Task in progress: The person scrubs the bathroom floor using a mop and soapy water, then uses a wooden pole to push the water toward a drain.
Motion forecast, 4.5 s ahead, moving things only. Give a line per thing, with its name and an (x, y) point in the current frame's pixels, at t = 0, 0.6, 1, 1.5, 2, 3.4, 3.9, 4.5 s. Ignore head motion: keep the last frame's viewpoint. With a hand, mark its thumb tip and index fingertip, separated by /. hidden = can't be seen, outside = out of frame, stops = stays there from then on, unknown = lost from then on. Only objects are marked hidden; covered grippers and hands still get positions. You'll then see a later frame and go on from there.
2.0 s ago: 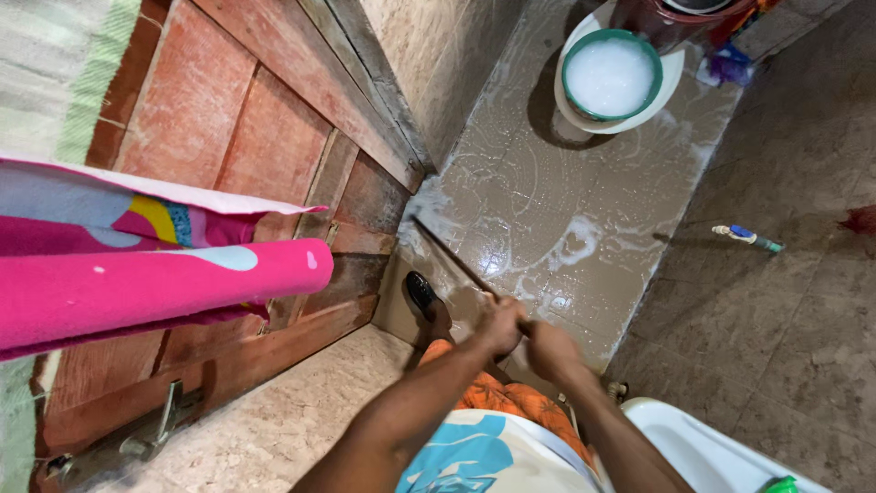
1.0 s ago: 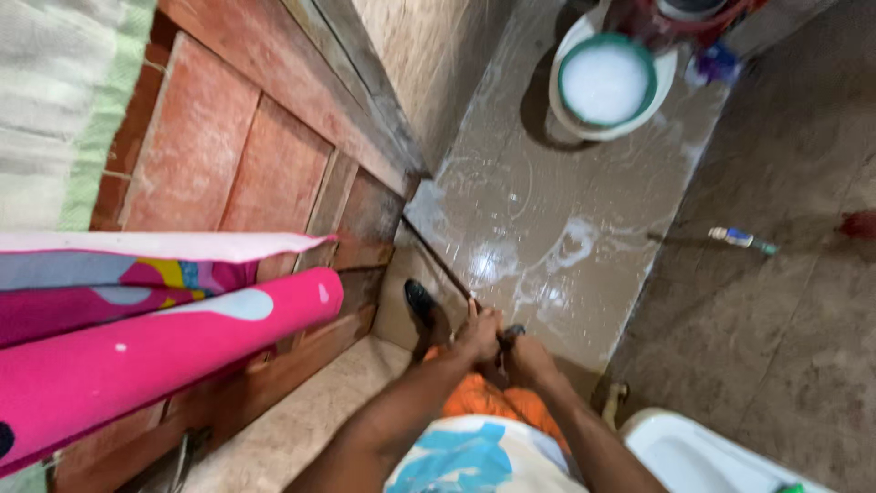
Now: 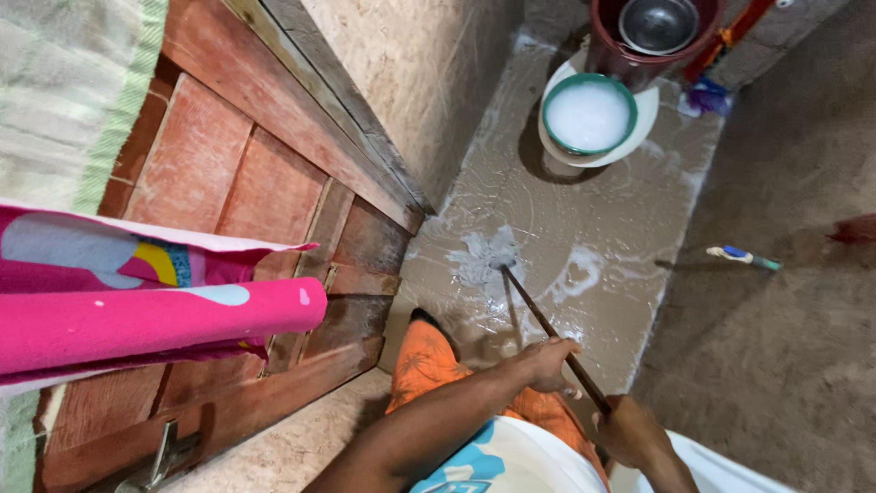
wooden-handled string mop: (541, 318) (499, 240) (510, 249) (518, 334) (485, 321) (643, 267) (600, 327) (564, 304)
left hand: (576, 395)/(577, 347) (538, 302)/(539, 280) (545, 307)/(546, 288) (548, 403)/(547, 382) (508, 406)/(505, 385) (595, 278)/(588, 265) (557, 308)/(554, 300) (526, 273)/(523, 268)
right hand: (596, 413)/(601, 412) (553, 312)/(556, 310) (569, 334)/(568, 331) (557, 446)/(563, 437) (524, 434)/(524, 430) (633, 351)/(633, 356) (548, 384)/(544, 391) (498, 320)/(497, 324)

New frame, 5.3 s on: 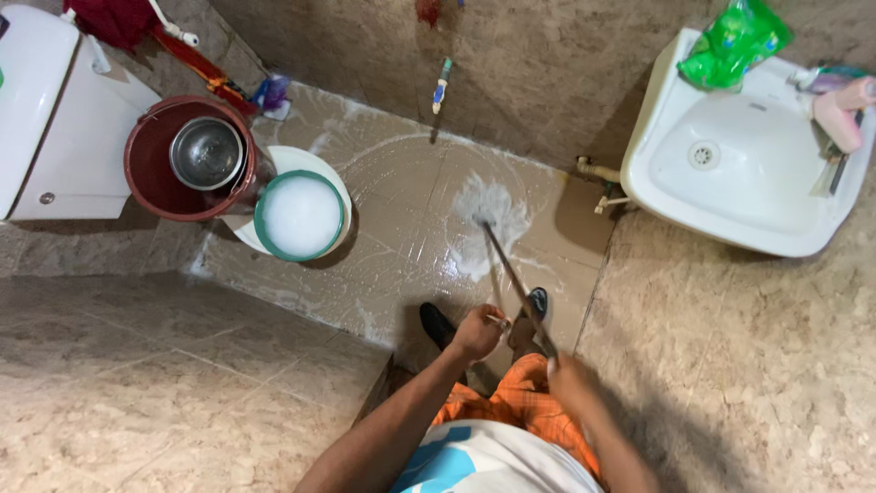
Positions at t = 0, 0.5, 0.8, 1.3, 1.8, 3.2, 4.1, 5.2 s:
wooden-handled string mop: (513, 277) (515, 261) (509, 324) (565, 301) (558, 261) (448, 165) (479, 198) (391, 213)
left hand: (505, 319)/(499, 318) (511, 332)/(500, 314) (564, 372)/(545, 354) (604, 359)/(596, 328) (486, 314)/(478, 295) (444, 236)/(438, 233) (402, 182)/(408, 192) (349, 271)/(353, 264)
right hand: (552, 360)/(558, 362) (547, 339)/(549, 327) (578, 401)/(572, 385) (621, 389)/(622, 379) (617, 343)/(619, 347) (502, 232)/(505, 234) (479, 273)/(484, 269) (377, 302)/(390, 294)

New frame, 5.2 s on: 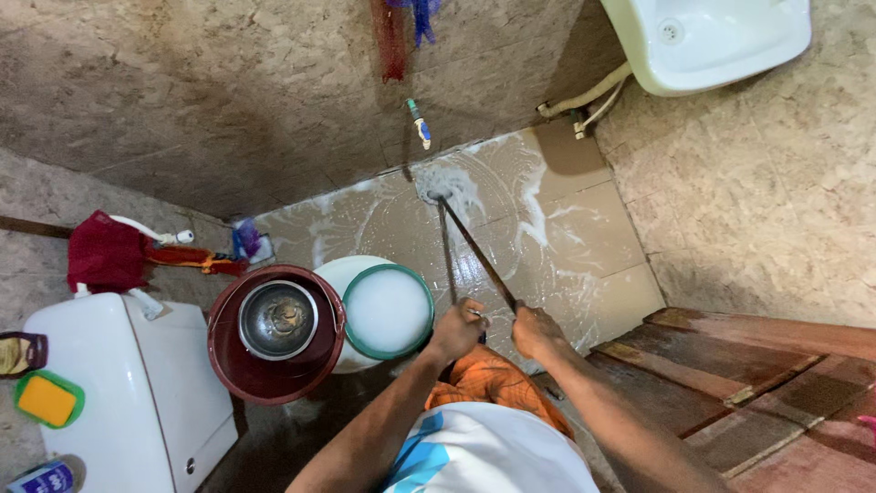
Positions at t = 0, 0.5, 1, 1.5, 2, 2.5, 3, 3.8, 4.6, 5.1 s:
wooden-handled string mop: (476, 249) (566, 287) (504, 295) (508, 205) (538, 215) (528, 182) (515, 142) (459, 149) (390, 156) (384, 206)
left hand: (485, 321)/(480, 313) (497, 310)/(490, 303) (478, 306)/(476, 303) (454, 311)/(447, 311) (557, 287)/(550, 262) (551, 217)/(542, 187) (536, 131)/(528, 111) (491, 212)/(471, 205) (320, 233)/(321, 221) (333, 335)/(344, 333)
right hand: (524, 330)/(525, 317) (633, 347)/(632, 343) (537, 341)/(546, 353) (549, 234)/(541, 240) (586, 264)/(582, 273) (546, 214)/(543, 192) (523, 167)/(509, 136) (469, 182)/(464, 172) (405, 243)/(410, 236) (365, 271)/(371, 265)

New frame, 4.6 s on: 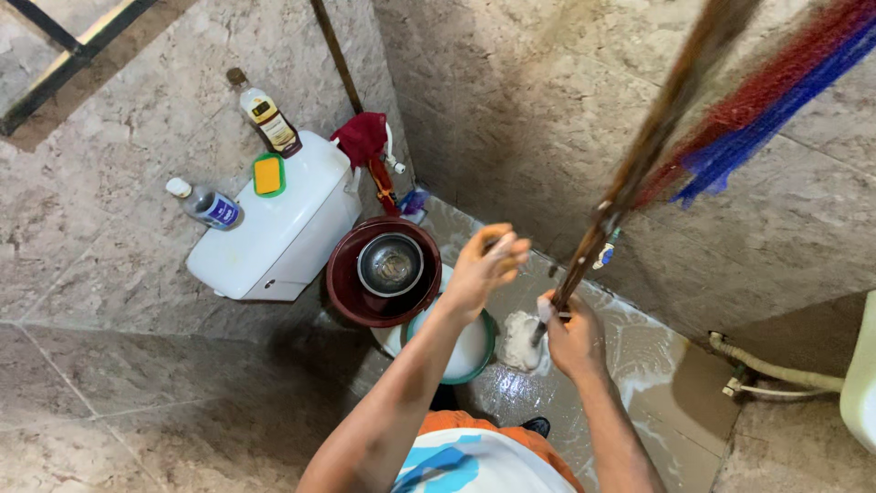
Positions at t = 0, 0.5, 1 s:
wooden-handled string mop: (591, 244) (552, 266) (547, 309)
left hand: (508, 243)/(510, 237) (421, 304)/(425, 311) (414, 359)/(419, 364)
right hand: (542, 301)/(547, 301) (497, 291)/(500, 291) (478, 339)/(479, 330)

